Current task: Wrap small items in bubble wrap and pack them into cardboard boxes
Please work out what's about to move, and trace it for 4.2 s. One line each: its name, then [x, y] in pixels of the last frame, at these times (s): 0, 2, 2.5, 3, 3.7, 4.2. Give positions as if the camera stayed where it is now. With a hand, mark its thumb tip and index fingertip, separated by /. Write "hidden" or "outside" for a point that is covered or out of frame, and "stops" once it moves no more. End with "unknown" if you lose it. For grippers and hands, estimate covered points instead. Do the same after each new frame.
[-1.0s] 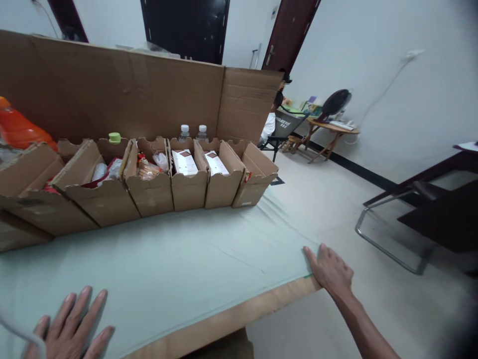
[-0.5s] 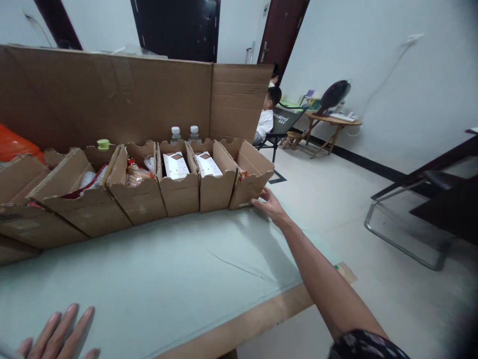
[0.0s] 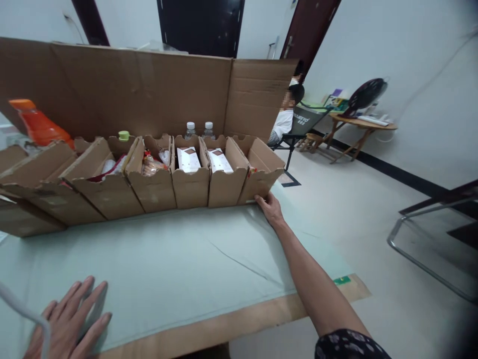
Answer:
small piece of bubble wrap: hidden hidden hidden hidden [161, 277] [158, 261]
left hand: [100, 310]/[105, 284] [150, 271]/[154, 262] [150, 273]/[153, 263] [151, 272]/[153, 262] [160, 281]/[158, 250] [147, 269]/[146, 263]

